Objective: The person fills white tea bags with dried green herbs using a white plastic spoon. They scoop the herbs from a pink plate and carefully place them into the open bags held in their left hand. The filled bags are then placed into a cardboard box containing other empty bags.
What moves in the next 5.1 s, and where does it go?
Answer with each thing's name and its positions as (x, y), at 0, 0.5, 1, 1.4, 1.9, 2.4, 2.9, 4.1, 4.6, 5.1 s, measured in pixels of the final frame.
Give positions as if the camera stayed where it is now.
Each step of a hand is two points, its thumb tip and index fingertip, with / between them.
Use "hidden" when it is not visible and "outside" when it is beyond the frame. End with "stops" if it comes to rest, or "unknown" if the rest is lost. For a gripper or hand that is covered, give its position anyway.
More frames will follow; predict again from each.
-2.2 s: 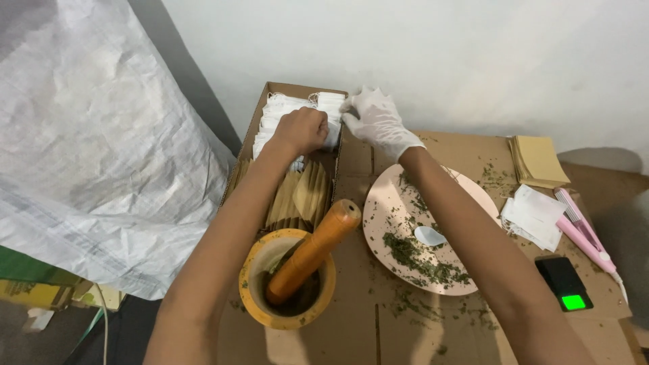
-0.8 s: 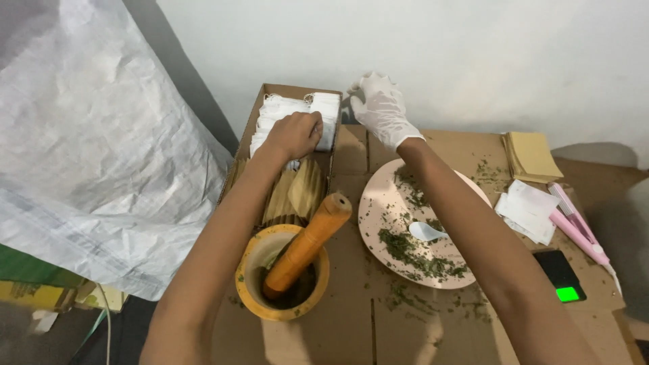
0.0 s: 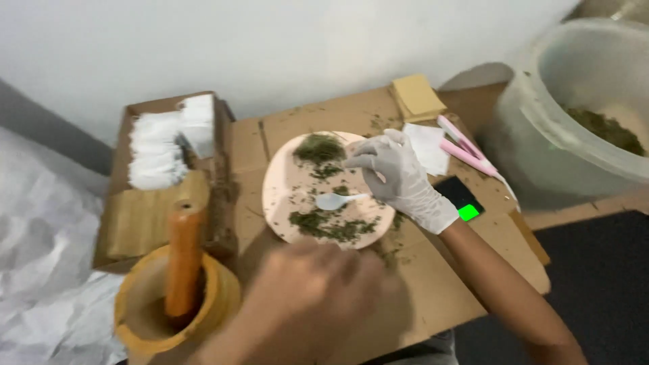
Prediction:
white tea bag: hidden (410, 134) (406, 135) (384, 157) (310, 174) (288, 181) (297, 190) (297, 178) (302, 190) (263, 184)
white plastic spoon: (340, 200) (340, 200) (340, 200) (340, 200) (340, 200) (340, 200) (340, 200) (340, 200) (331, 202) (322, 204)
left hand: (372, 267)/(356, 279) (405, 183)/(418, 150) (421, 136)/(395, 104) (368, 153)/(355, 167) (304, 168)/(281, 150) (288, 187)/(281, 188) (297, 189)/(289, 189) (306, 198)/(282, 159) (310, 200)/(303, 175) (279, 186)/(257, 167)
right hand: (372, 162)/(344, 166) (424, 149)/(414, 130) (422, 129)/(421, 121) (371, 170)/(401, 128) (301, 176)/(302, 173) (301, 189)/(303, 161) (310, 185)/(302, 178) (310, 178)/(319, 159) (304, 187)/(307, 191) (335, 200)/(337, 183)

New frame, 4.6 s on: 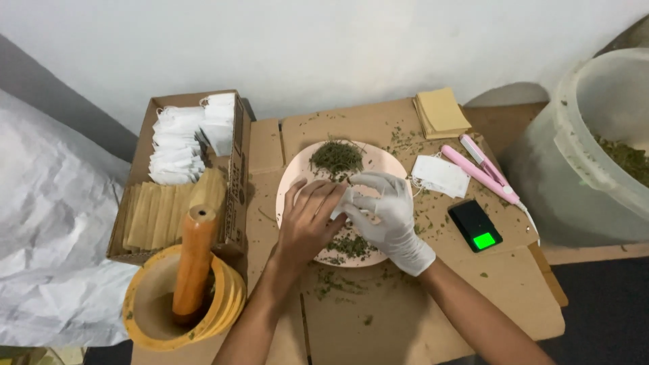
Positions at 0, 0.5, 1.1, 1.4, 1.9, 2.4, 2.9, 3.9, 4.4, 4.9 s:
white tea bag: (342, 201) (303, 187) (291, 182) (296, 185) (299, 188) (297, 190) (299, 191) (327, 200) (325, 202) (302, 190)
white plastic spoon: (351, 214) (355, 213) (319, 187) (344, 218) (371, 209) (350, 234) (366, 195) (371, 170) (342, 187) (363, 182)
left hand: (347, 210)/(346, 185) (318, 191)/(300, 169) (307, 184)/(287, 166) (314, 188)/(293, 170) (319, 193)/(297, 173) (315, 192)/(294, 175) (320, 192)/(295, 175) (344, 210)/(325, 185) (342, 206)/(324, 183) (322, 200)/(297, 178)
right hand: (344, 199)/(347, 204) (371, 212)/(376, 194) (320, 191)/(323, 188) (351, 208)/(356, 206) (389, 212)/(397, 210) (370, 228)/(380, 239) (384, 201)/(382, 199) (393, 170)/(394, 164) (371, 171)/(363, 175) (387, 190)/(383, 176)

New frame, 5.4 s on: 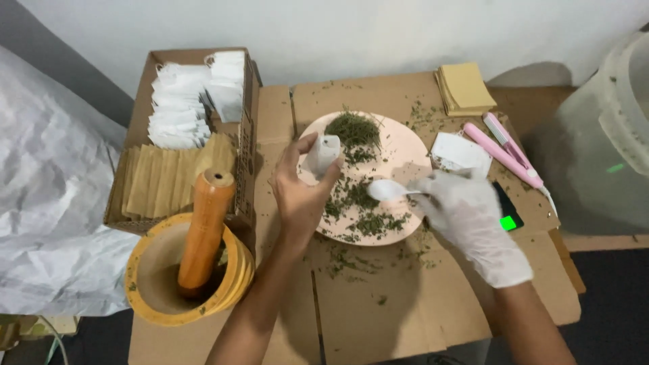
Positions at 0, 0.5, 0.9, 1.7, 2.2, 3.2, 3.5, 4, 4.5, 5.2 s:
white tea bag: (321, 155) (324, 156) (324, 157) (327, 157) (342, 168) (323, 156) (308, 150) (313, 150) (315, 150) (318, 151)
white plastic spoon: (394, 191) (386, 183) (395, 177) (369, 184) (396, 143) (384, 131) (340, 217) (344, 184) (341, 167) (361, 190)
left hand: (345, 163)/(318, 139) (348, 162)/(322, 137) (349, 164)/(323, 139) (350, 166)/(324, 139) (360, 177)/(342, 145) (355, 164)/(328, 136) (329, 155)/(300, 128) (332, 156)/(304, 130) (335, 156)/(307, 130) (339, 158)/(312, 132)
right hand: (418, 200)/(419, 194) (407, 189)/(413, 194) (418, 184)/(419, 187) (388, 187)/(380, 184) (424, 140)/(413, 141) (412, 145)/(419, 156) (363, 222)/(362, 219) (365, 187)/(363, 192) (360, 163)/(349, 165) (396, 192)/(389, 186)

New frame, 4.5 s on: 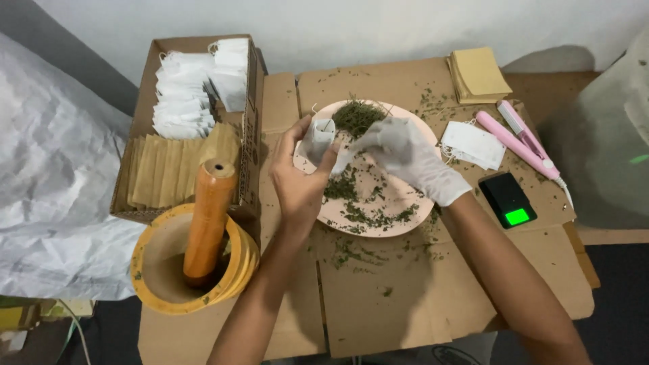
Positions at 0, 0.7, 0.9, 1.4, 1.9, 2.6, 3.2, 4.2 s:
white tea bag: (318, 139) (322, 140) (323, 141) (322, 141) (336, 148) (337, 150) (317, 139) (319, 140)
white plastic spoon: (346, 156) (366, 180) (403, 174) (344, 199) (398, 138) (388, 115) (354, 154) (368, 156)
left hand: (339, 145)/(310, 118) (343, 147)/(315, 120) (342, 147)/(317, 122) (343, 148)/(315, 121) (359, 157)/(331, 126) (357, 158)/(331, 128) (343, 146)/(314, 121) (341, 147)/(313, 121)
right hand: (365, 152)/(354, 154) (403, 182)/(395, 176) (424, 192)/(426, 185) (361, 199)/(368, 206) (434, 151)/(415, 142) (412, 117)/(429, 125) (377, 154)/(362, 154) (388, 161)/(383, 158)

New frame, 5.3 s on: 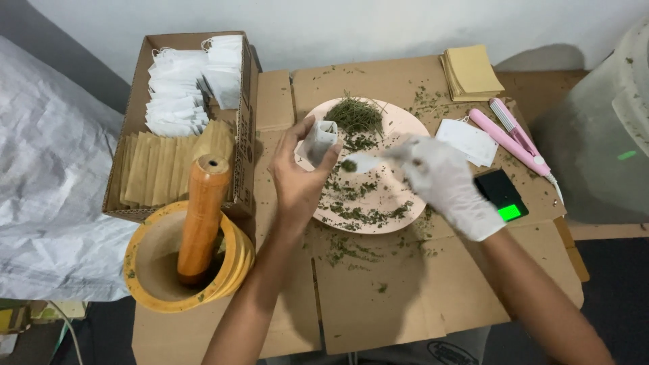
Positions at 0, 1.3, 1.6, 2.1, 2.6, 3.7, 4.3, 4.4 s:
white plastic spoon: (368, 161) (387, 140) (366, 137) (353, 165) (339, 172) (349, 196) (325, 197) (334, 189)
right hand: (399, 161)/(391, 156) (403, 156)/(407, 145) (390, 137)/(381, 136) (377, 160)/(365, 157) (359, 160)/(349, 157) (372, 217)/(358, 208) (353, 213)/(338, 203) (364, 197)/(352, 190)

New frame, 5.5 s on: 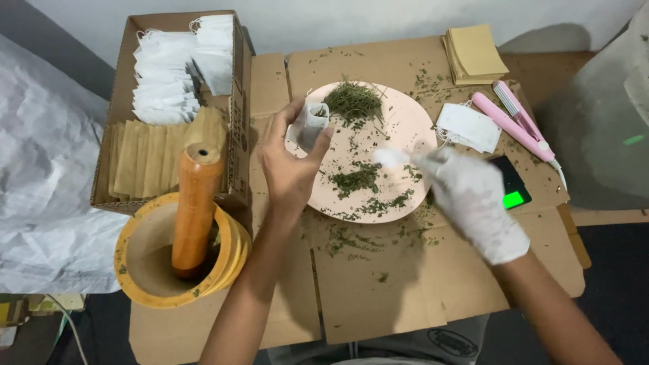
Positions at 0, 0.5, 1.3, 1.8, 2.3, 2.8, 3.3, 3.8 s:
white plastic spoon: (399, 157) (377, 170) (380, 172) (380, 172) (380, 172) (374, 140) (410, 158) (351, 184)
right hand: (423, 174)/(415, 164) (392, 181)/(388, 164) (347, 180)/(351, 180) (364, 85)/(363, 83) (407, 166)/(415, 156) (395, 147)/(396, 143) (439, 171)/(439, 169) (371, 195)/(365, 185)

